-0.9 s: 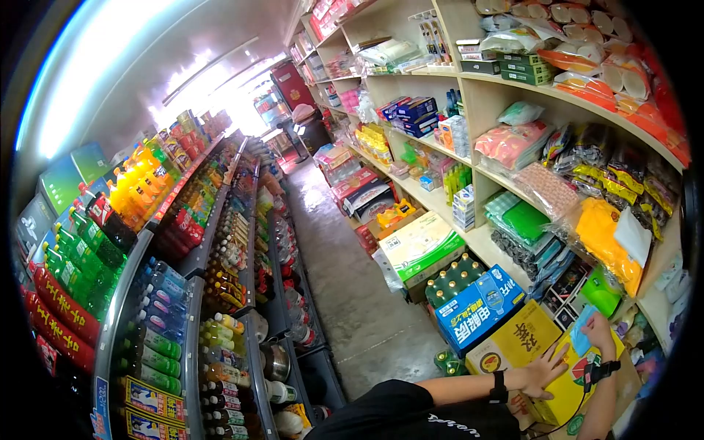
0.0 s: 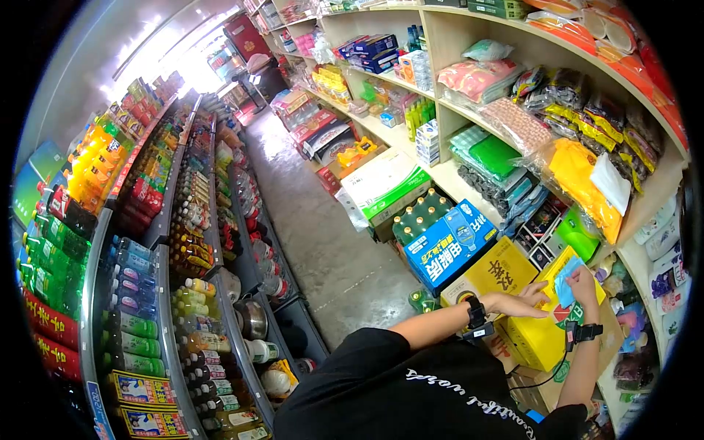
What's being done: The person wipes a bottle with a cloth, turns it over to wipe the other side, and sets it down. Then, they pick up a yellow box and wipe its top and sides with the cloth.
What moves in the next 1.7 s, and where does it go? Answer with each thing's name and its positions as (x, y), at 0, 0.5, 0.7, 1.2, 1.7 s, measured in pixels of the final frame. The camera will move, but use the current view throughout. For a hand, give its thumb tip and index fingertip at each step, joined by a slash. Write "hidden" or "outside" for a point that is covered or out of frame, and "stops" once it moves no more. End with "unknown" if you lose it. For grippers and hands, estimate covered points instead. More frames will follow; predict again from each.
light blue cloth: (567, 283) (562, 301) (575, 291) (554, 321) (538, 338)
left hand: (544, 319)/(546, 302) (537, 334)/(545, 301) (535, 337)/(545, 302) stops
right hand: (566, 281)/(574, 276) (562, 299)/(570, 296) (574, 290)/(581, 288) (553, 326)/(562, 318) (541, 339)/(548, 333)

